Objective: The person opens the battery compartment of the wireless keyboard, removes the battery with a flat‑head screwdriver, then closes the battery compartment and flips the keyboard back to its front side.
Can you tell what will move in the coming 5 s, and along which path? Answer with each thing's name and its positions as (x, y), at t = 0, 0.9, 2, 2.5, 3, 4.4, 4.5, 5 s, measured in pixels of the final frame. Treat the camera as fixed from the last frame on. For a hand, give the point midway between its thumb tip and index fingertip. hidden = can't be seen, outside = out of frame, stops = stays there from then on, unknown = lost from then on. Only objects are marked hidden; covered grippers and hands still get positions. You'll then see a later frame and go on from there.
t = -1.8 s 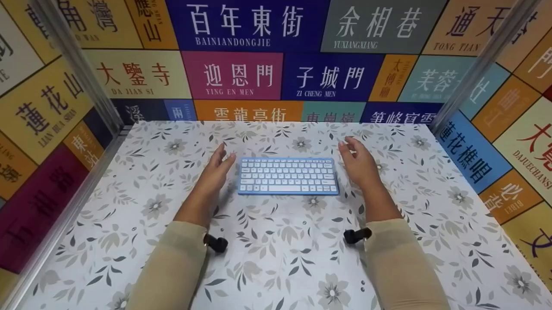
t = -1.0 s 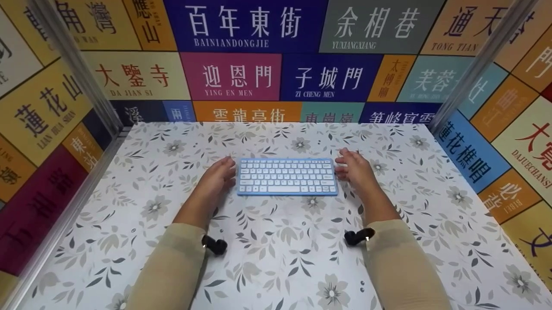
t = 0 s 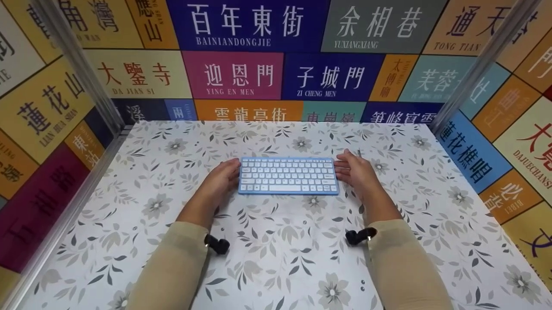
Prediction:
blue wireless keyboard: (288, 176) (290, 170) (295, 167) (294, 168) (293, 165) (291, 161) (291, 162) (289, 157)
left hand: (244, 156) (247, 157) (252, 159) (252, 160) (258, 163) (277, 153) (278, 151) (288, 130)
right hand: (347, 149) (348, 142) (348, 136) (346, 135) (343, 128) (329, 115) (328, 114) (320, 105)

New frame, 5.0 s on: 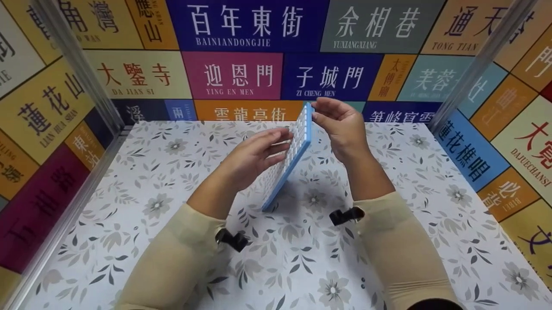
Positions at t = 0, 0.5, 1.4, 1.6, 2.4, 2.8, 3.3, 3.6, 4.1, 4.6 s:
blue wireless keyboard: (290, 157) (282, 155) (280, 154) (285, 154) (282, 154) (272, 157) (261, 160) (265, 166) (264, 168) (269, 172)
left hand: (289, 130) (285, 116) (290, 112) (289, 108) (283, 107) (262, 110) (246, 115) (240, 123) (232, 133) (231, 145)
right hand: (319, 105) (308, 101) (296, 97) (297, 96) (294, 109) (298, 123) (307, 133) (316, 135) (325, 143) (326, 151)

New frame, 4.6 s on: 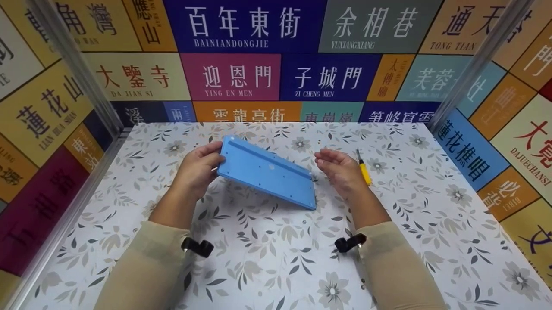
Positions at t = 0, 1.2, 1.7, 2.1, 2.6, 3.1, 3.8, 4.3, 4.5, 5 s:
blue wireless keyboard: (267, 173) (272, 180) (274, 182) (277, 184) (278, 186) stops
small blue battery cover: (302, 171) (307, 172) (309, 172) (312, 170) stops
left hand: (229, 146) (231, 158) (233, 161) (236, 165) (237, 168) (236, 170) (239, 170) (241, 175) stops

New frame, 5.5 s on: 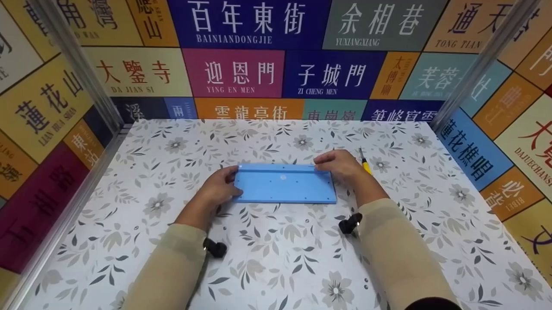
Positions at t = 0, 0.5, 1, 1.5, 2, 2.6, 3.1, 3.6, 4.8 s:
small blue battery cover: (316, 168) (315, 168) (314, 168) (313, 167) (313, 166) (314, 155) stops
right hand: (321, 161) (320, 164) (320, 164) (320, 163) (321, 161) (324, 148) (323, 147) (322, 149) (357, 147)

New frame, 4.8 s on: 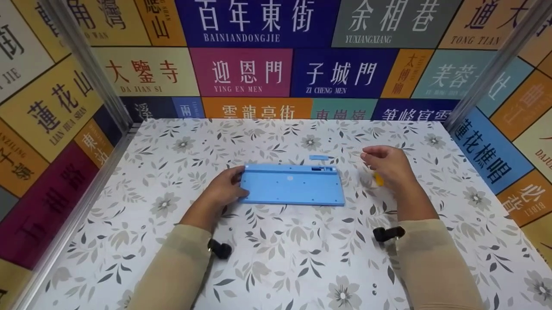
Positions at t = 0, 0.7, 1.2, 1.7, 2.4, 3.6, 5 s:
yellow-handled flat-head screwdriver: (378, 177) (378, 177) (375, 171) (372, 171) (369, 157) (348, 143) (334, 150)
right hand: (367, 148) (381, 159) (379, 166) (379, 168) (379, 144) (353, 121) (333, 129)

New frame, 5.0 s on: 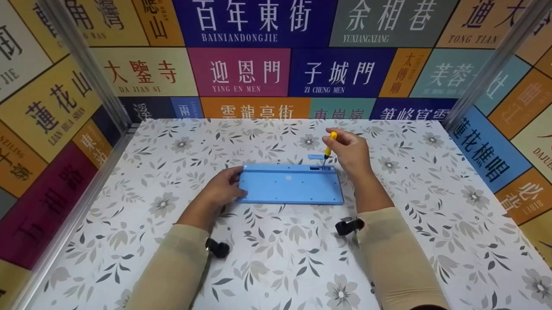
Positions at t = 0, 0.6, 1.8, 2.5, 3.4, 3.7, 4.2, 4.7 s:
yellow-handled flat-head screwdriver: (329, 148) (342, 149) (347, 153) (347, 152) (348, 152) (348, 152) (348, 152) (354, 151)
right hand: (331, 128) (353, 129) (362, 134) (362, 135) (362, 134) (363, 134) (364, 134) (371, 132)

